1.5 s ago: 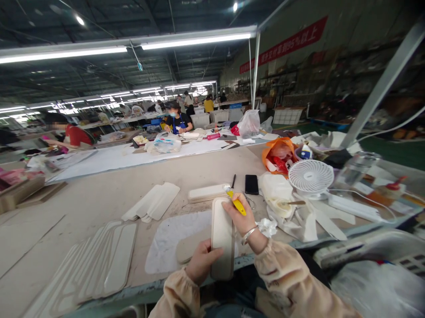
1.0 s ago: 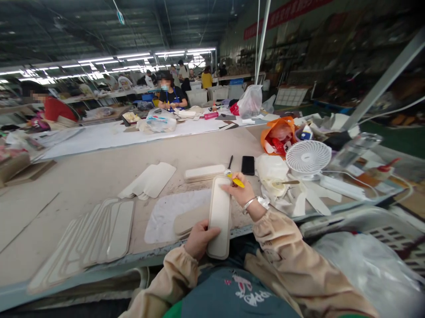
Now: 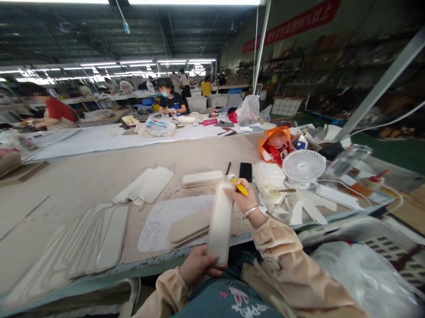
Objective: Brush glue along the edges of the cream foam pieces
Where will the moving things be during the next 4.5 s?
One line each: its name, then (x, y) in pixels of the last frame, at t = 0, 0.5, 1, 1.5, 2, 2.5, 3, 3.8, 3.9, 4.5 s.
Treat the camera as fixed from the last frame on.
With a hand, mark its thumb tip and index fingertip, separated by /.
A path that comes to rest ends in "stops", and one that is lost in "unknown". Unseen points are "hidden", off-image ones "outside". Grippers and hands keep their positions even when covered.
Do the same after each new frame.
yellow-handled glue brush: (240, 186) (244, 186) (248, 184) (245, 181) (228, 167) (232, 173) (302, 193) (292, 188) (294, 191) (260, 199)
cream foam-faced oblong panel: (220, 223) (224, 219) (222, 216) (212, 201) (202, 175) stops
left hand: (221, 256)/(224, 254) (214, 248)/(221, 245) (211, 239)/(213, 234) (195, 209)/(194, 212) (184, 175)/(183, 175) (184, 176)/(183, 178) (174, 241)/(169, 222) (177, 238)/(173, 222) (178, 237)/(173, 222) (182, 240)/(171, 217)
right hand: (226, 189)/(237, 185) (231, 188)/(242, 185) (238, 186)/(246, 186) (234, 180)/(241, 181) (221, 170)/(225, 169) (226, 174)/(228, 175) (296, 188)/(295, 193) (289, 183)/(287, 192) (292, 183)/(288, 193) unknown

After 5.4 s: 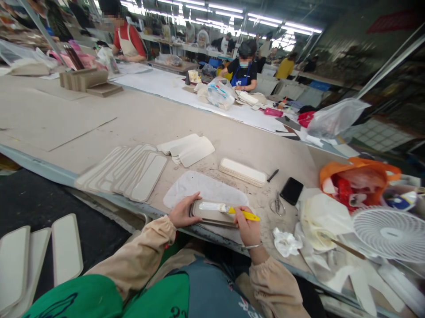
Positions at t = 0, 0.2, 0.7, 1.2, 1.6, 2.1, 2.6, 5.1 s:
yellow-handled glue brush: (240, 213) (264, 219) (231, 210) (221, 217) (258, 227) (279, 232) (273, 226) hidden
left hand: (200, 219)/(200, 192) (200, 218)/(200, 192) (200, 219)/(200, 192) (201, 219)/(201, 193) (200, 218)/(200, 193) (200, 217)/(200, 193) (199, 218)/(200, 193) (186, 158)/(192, 158)
right hand: (236, 208)/(235, 212) (259, 212)/(257, 218) (230, 205)/(228, 210) (220, 213)/(218, 217) (254, 222)/(252, 225) (276, 224)/(273, 227) (267, 218)/(265, 221) unknown

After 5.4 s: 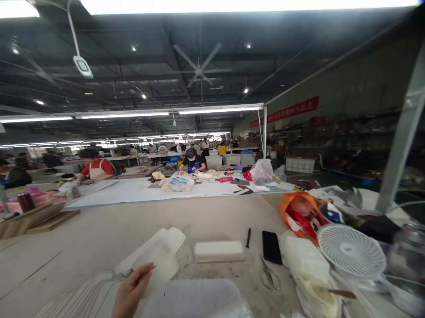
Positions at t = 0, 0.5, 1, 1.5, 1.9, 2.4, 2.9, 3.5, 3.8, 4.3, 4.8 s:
yellow-handled glue brush: hidden outside (261, 311) (250, 296) (249, 297) outside outside (258, 311) (258, 305) (265, 294) (274, 276)
thin cream foam strip: (158, 268) outside outside outside outside outside outside outside outside outside outside
left hand: (151, 273)/(152, 268) outside outside outside outside outside outside outside outside outside/(220, 305) outside

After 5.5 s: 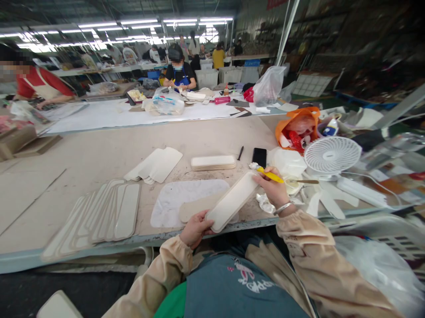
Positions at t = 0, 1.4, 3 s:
yellow-handled glue brush: (268, 174) (263, 172) (231, 162)
beige oblong backing board: (232, 201) (226, 197) (203, 180)
thin cream foam strip: (232, 201) (227, 197) (207, 180)
left hand: (217, 221)/(218, 212) (204, 209)/(208, 205) (174, 199)/(174, 192)
right hand: (254, 176)/(266, 173) (250, 174)/(259, 171) (223, 168)/(230, 161)

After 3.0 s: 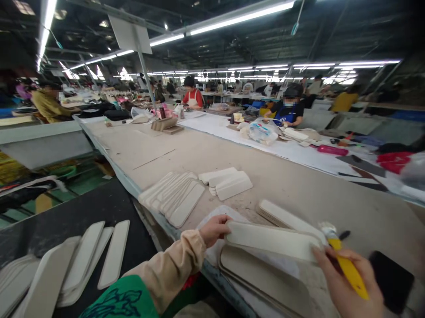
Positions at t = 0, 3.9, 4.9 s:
yellow-handled glue brush: (344, 261) hidden outside
beige oblong backing board: (274, 242) (293, 225) (293, 225)
thin cream foam strip: (274, 240) (293, 221) (293, 221)
left hand: (232, 235)/(234, 227) (195, 221)/(196, 216) (225, 258)/(228, 234)

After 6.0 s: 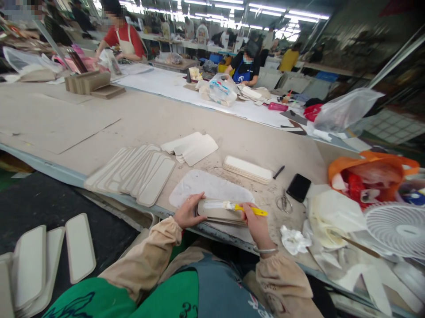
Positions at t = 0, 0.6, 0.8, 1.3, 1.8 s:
yellow-handled glue brush: (246, 209) (242, 213) (222, 212) (267, 219) (260, 219)
right hand: (244, 203)/(239, 207) (241, 207)/(236, 210) (222, 206)/(218, 211) (262, 212)/(258, 217) (256, 218)/(254, 219)

